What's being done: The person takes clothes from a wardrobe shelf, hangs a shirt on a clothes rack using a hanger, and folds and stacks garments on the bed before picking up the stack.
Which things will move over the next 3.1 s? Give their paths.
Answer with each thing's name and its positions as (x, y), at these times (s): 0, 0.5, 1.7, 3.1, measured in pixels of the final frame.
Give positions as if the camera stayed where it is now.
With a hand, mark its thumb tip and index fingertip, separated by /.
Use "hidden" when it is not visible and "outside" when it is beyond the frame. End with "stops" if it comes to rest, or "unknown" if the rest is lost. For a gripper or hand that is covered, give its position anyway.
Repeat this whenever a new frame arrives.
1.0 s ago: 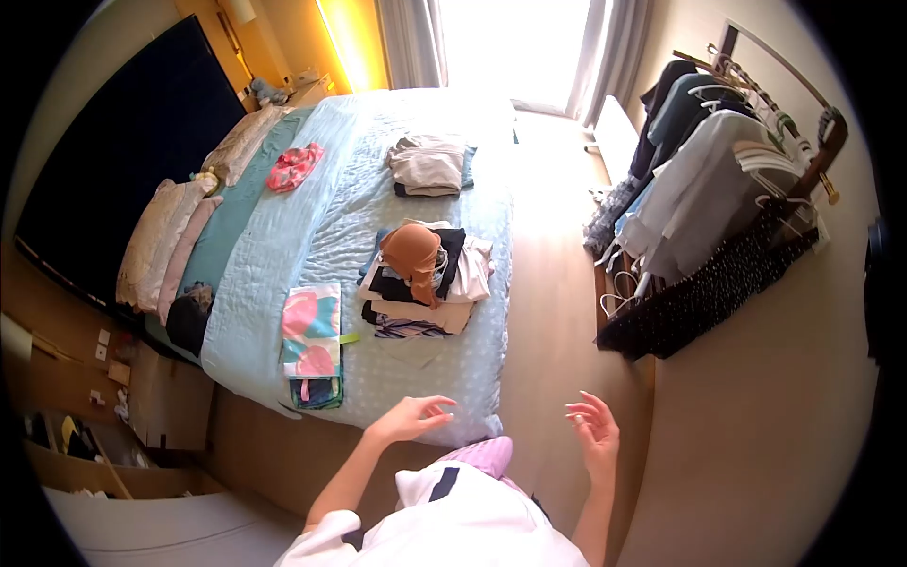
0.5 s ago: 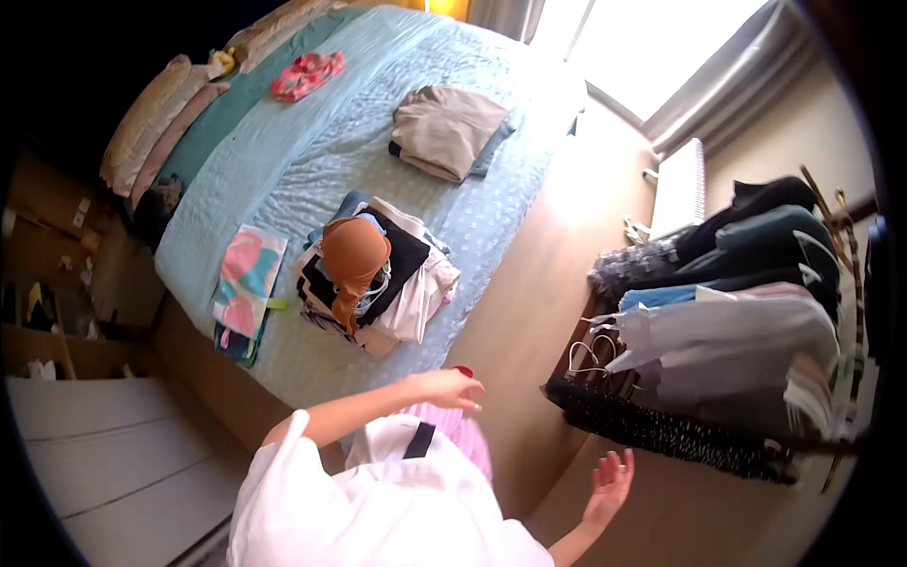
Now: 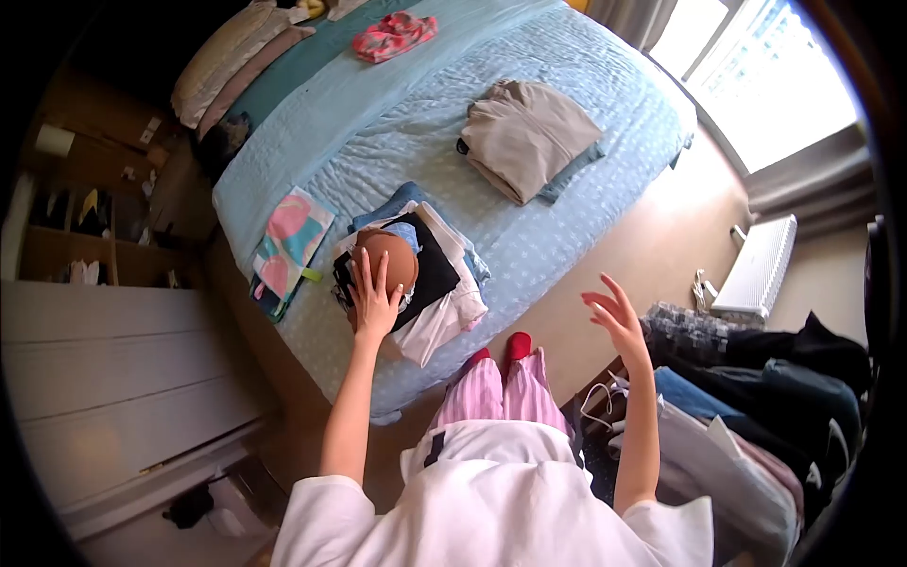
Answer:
stack of folded clothes topped with a brown bra: (405, 278) (405, 278) (429, 311) (418, 285)
left hand: (399, 282)/(383, 250) (354, 307)/(342, 300) (368, 329)/(371, 330) (361, 301)/(372, 298)
right hand: (596, 303)/(601, 271) (494, 240)/(500, 242) (442, 256)/(456, 260) (445, 227)/(448, 244)

